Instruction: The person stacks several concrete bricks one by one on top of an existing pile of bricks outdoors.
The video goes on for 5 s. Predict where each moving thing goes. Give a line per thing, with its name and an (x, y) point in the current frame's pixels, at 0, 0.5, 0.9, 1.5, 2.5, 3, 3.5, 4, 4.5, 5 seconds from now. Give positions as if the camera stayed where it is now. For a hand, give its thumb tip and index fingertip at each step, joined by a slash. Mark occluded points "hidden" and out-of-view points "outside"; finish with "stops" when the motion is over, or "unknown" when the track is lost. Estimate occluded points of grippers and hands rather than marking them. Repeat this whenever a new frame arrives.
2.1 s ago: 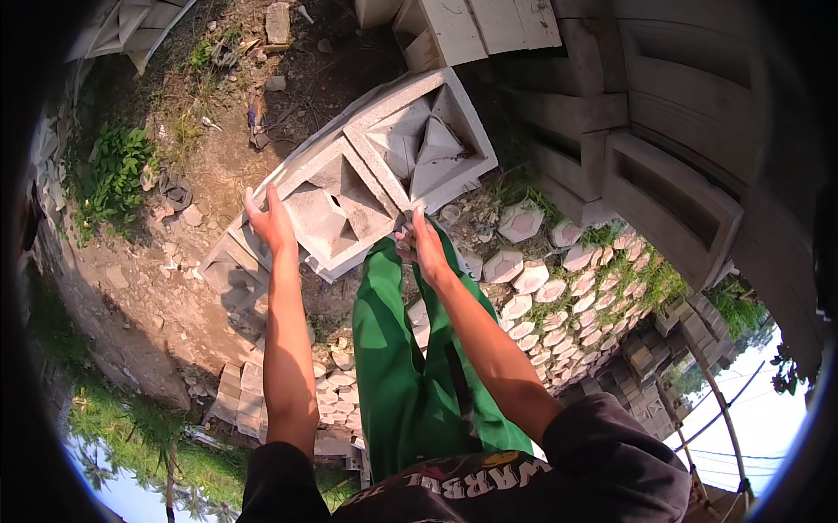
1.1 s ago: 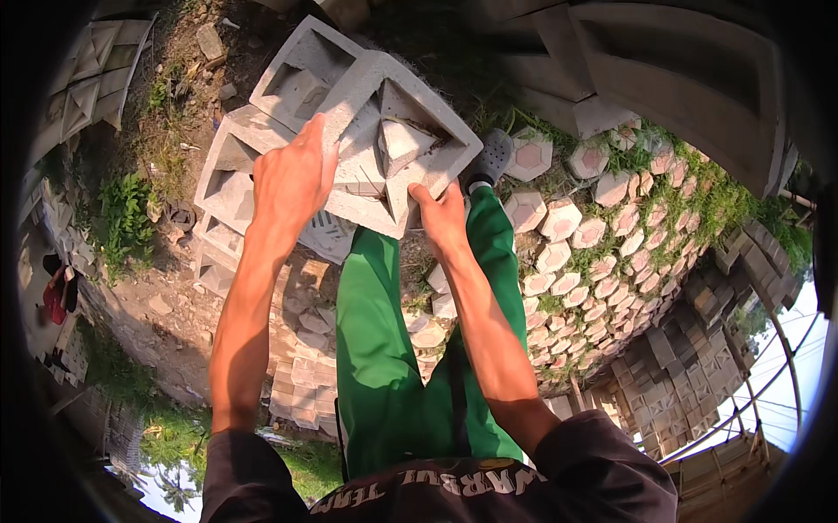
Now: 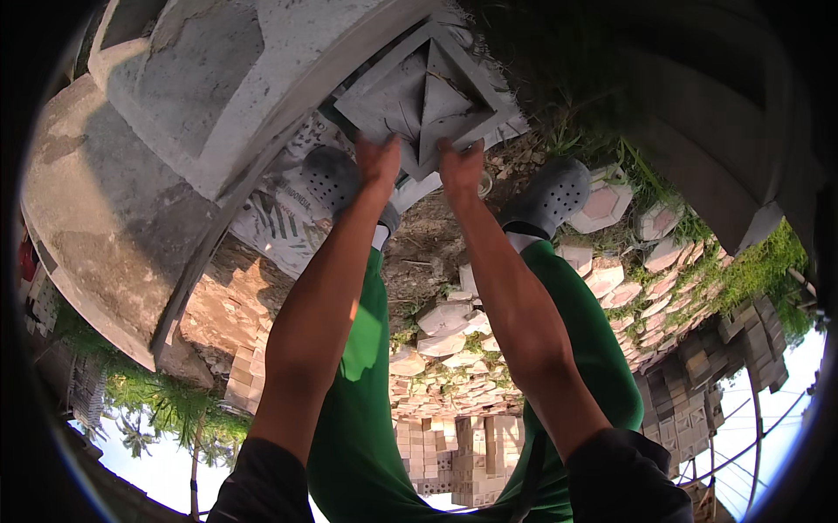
square concrete breeze block with triangular facets: (422, 102) (454, 123) (454, 123) (454, 123) (454, 123) (454, 123) (454, 123) (454, 123) hidden hidden
square concrete breeze block with center hole: (111, 222) (111, 222) (107, 233) (177, 256) outside outside outside outside outside hidden
left hand: (400, 129)/(364, 118) (351, 187)/(346, 179) (158, 324)/(146, 304) (191, 324)/(179, 297) (190, 147)/(172, 115) (189, 139)/(191, 128) (211, 413)/(201, 407) outside (641, 483)/(641, 473) (713, 431)/(717, 434)
right hand: (441, 141)/(463, 128) (436, 160)/(449, 172) (133, 236)/(121, 133) (218, 266)/(186, 138) unknown

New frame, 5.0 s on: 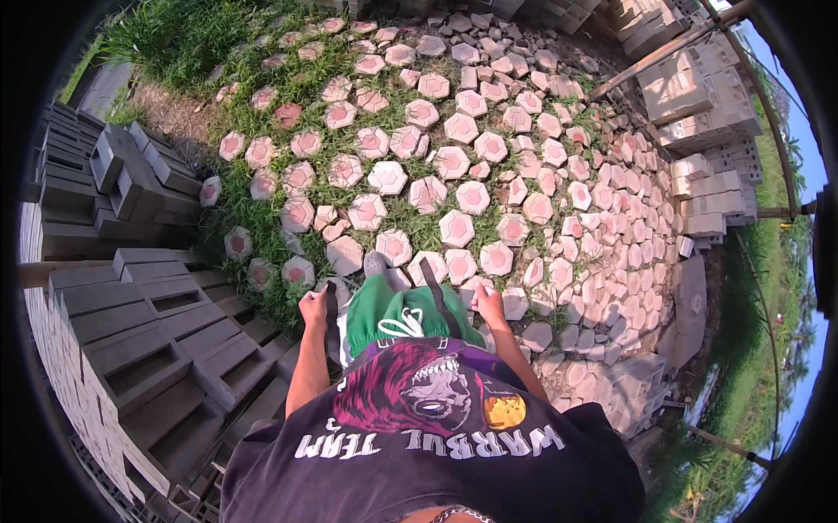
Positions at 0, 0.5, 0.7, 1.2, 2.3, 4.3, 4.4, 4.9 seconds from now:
left hand: (326, 285)/(321, 299) (340, 182)/(343, 199) (330, 162)/(345, 176) (361, 82)/(367, 101) (450, 40)/(448, 47) outside stops
right hand: (477, 283)/(474, 296) (472, 285)/(474, 289) (483, 206)/(484, 215) (514, 95)/(508, 100) (564, 53)/(566, 59) outside outside outside

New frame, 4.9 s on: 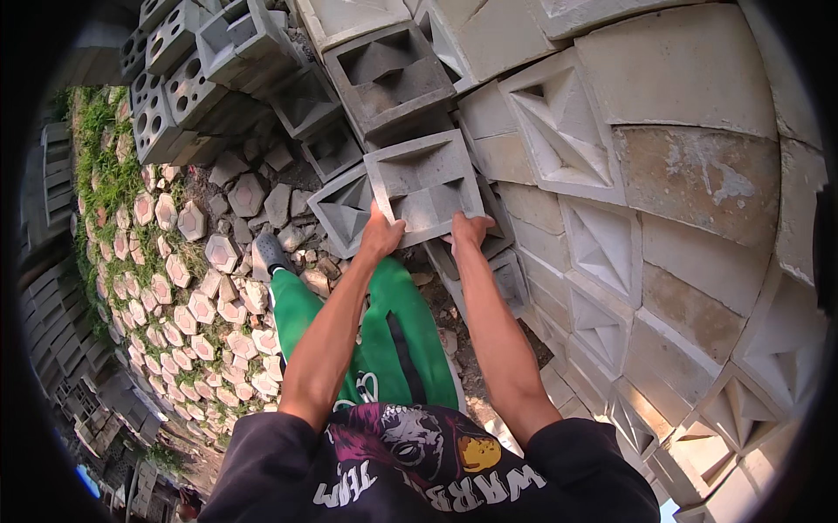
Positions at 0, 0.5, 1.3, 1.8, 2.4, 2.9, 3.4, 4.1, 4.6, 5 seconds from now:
square concrete breeze block with center hole: (426, 188) (426, 203) (377, 279) (210, 320) (110, 408) (98, 357) (86, 350) (84, 370) (84, 387) (84, 390)
left hand: (400, 222)/(381, 195) (355, 203)/(376, 211) (313, 278)/(341, 270) (233, 314)/(255, 306) (153, 387)/(155, 370) (127, 375)/(122, 359) (106, 370)/(104, 356) (104, 383)/(101, 372) (100, 407)/(99, 398) (97, 406)/(97, 398)
right hand: (456, 214)/(478, 218) (489, 185)/(484, 197) (435, 237)/(415, 240) (287, 256)/(292, 262) (138, 305)/(151, 306) (95, 311)/(104, 313) (79, 324)/(84, 324) (82, 345)/(84, 344) (80, 372)/(84, 373) (79, 378)/(82, 378)

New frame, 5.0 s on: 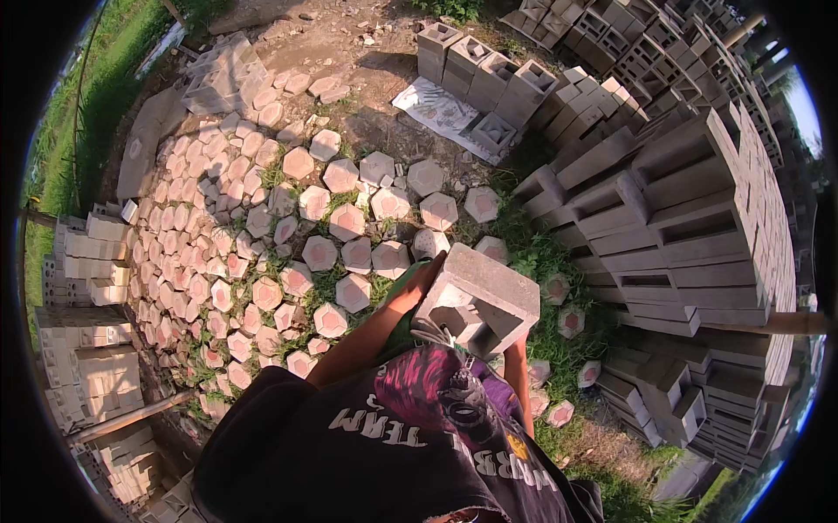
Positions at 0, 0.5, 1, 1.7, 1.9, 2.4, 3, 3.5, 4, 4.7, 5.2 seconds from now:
square concrete breeze block with center hole: (477, 303) (483, 192) (498, 93) (525, 46) (521, 39) (486, 46) (487, 55) (495, 53) (498, 53) stops
left hand: (438, 259)/(449, 258) (448, 154)/(460, 169) (446, 86)/(460, 92) (481, 39)/(493, 50) (495, 37)/(494, 45) (459, 56)/(458, 61) (462, 63)/(457, 64) (473, 61)/(471, 61) (476, 62)/(474, 62) (477, 50)/(481, 58) (484, 52)/(485, 60)
right hand: (512, 299)/(507, 287) (525, 206)/(517, 198) (541, 96)/(517, 100) (557, 69)/(542, 69) (553, 62)/(538, 62) (492, 58)/(499, 70) (493, 73)/(502, 77) (500, 73)/(512, 74) (502, 69)/(511, 75) (491, 75)/(491, 81) (494, 79)/(494, 85)

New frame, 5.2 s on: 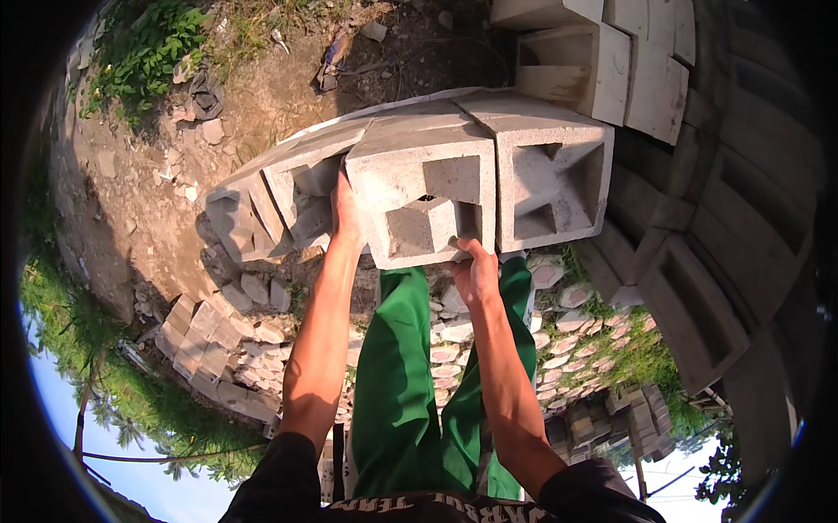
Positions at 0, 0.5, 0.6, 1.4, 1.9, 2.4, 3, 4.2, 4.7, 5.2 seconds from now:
square concrete breeze block with center hole: (424, 199) (425, 199) (427, 197) (423, 197) (452, 221) (452, 221) (452, 221) hidden hidden hidden
left hand: (346, 164)/(364, 156) (330, 167)/(366, 168) (332, 166)/(369, 169) (329, 163)/(360, 185) (327, 191)/(328, 197) (364, 306)/(341, 317) (601, 421)/(593, 421) (625, 416)/(629, 413) (614, 397)/(616, 392) (589, 445)/(592, 444)
right hand: (459, 244)/(462, 230) (462, 241)/(468, 223) (463, 240)/(472, 223) (460, 238)/(465, 220) (448, 267)/(450, 253) (523, 421)/(505, 420) (546, 451)/(533, 446) (564, 449)/(557, 445) (554, 458)/(548, 455) (535, 463)/(534, 461)

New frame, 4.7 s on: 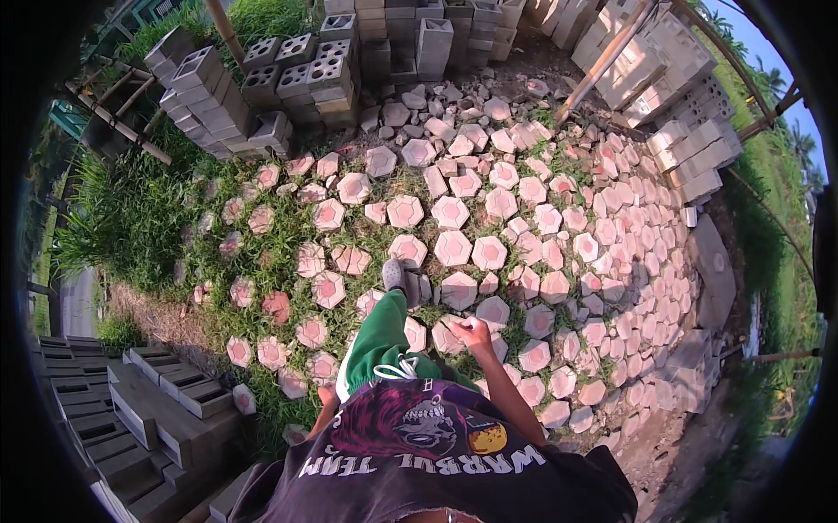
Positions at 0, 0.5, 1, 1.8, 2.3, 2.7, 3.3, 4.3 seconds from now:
left hand: (335, 380)/(334, 385) (333, 204)/(328, 211) (368, 187)/(368, 203) (405, 125)/(416, 137) (419, 76)/(417, 80) (422, 30)/(419, 35) (431, 16)/(419, 22) (432, 4)/(422, 11)
right hand: (451, 325)/(461, 329) (477, 246)/(477, 259) (504, 175)/(502, 189) (498, 92)/(500, 96) (486, 36)/(488, 40) (445, 4)/(445, 5) (426, 6)/(421, 3) outside

